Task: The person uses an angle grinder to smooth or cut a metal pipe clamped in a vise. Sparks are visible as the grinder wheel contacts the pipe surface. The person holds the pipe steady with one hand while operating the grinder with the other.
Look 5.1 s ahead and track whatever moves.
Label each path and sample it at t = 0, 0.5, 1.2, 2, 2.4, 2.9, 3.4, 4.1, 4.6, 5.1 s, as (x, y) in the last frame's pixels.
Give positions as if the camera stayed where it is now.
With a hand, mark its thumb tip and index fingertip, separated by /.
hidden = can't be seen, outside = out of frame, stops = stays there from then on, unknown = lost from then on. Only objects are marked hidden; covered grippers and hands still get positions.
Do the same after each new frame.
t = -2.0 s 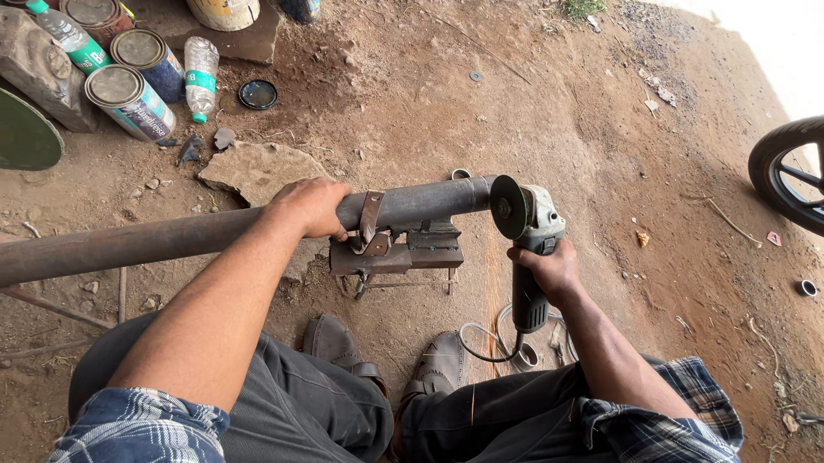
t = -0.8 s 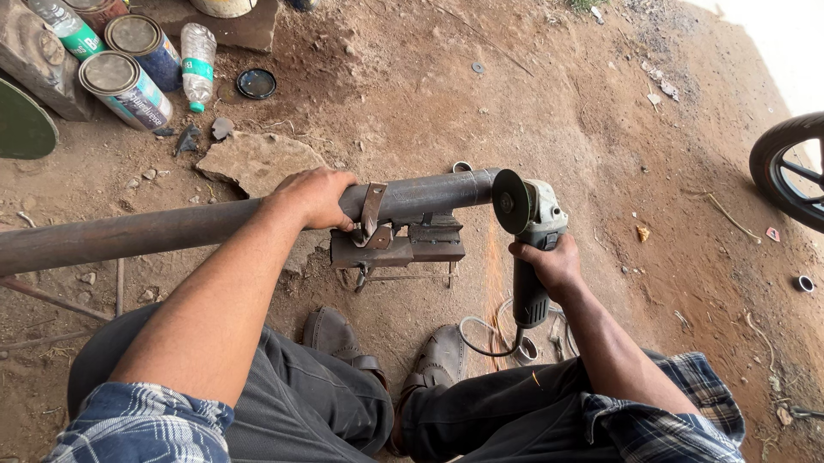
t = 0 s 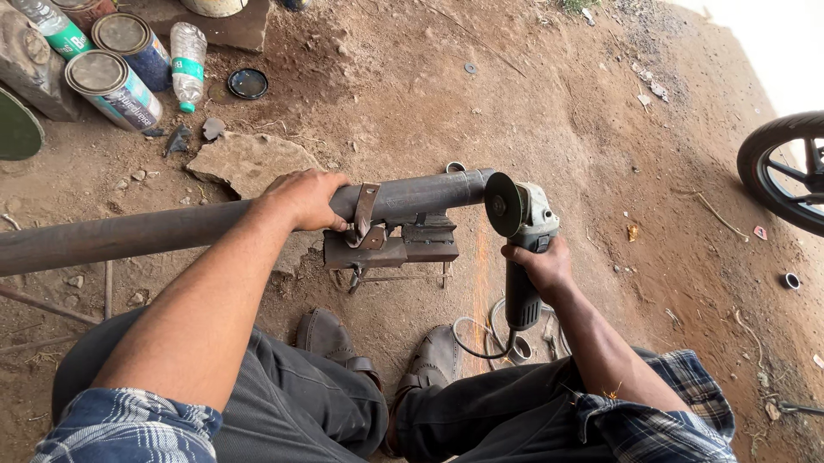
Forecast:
left hand: (346, 233)/(347, 187) (343, 234)/(346, 189) (339, 236)/(343, 192) (344, 237)/(346, 192) (344, 240)/(350, 185) (340, 244)/(349, 187) (342, 235)/(344, 191) (341, 242)/(343, 188) (337, 245)/(342, 191) (328, 242)/(329, 193)

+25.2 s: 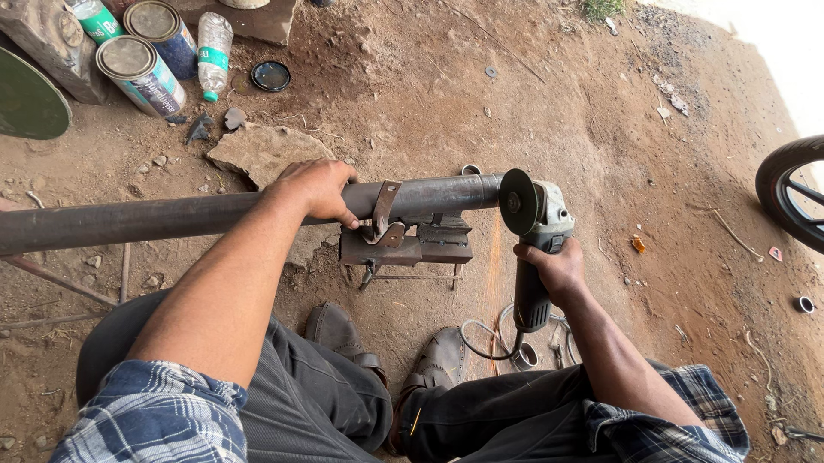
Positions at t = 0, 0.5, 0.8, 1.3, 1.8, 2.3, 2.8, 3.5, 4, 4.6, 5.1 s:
left hand: (353, 232)/(352, 186) (353, 235)/(356, 186) (359, 232)/(357, 190) (362, 230)/(363, 191) stops

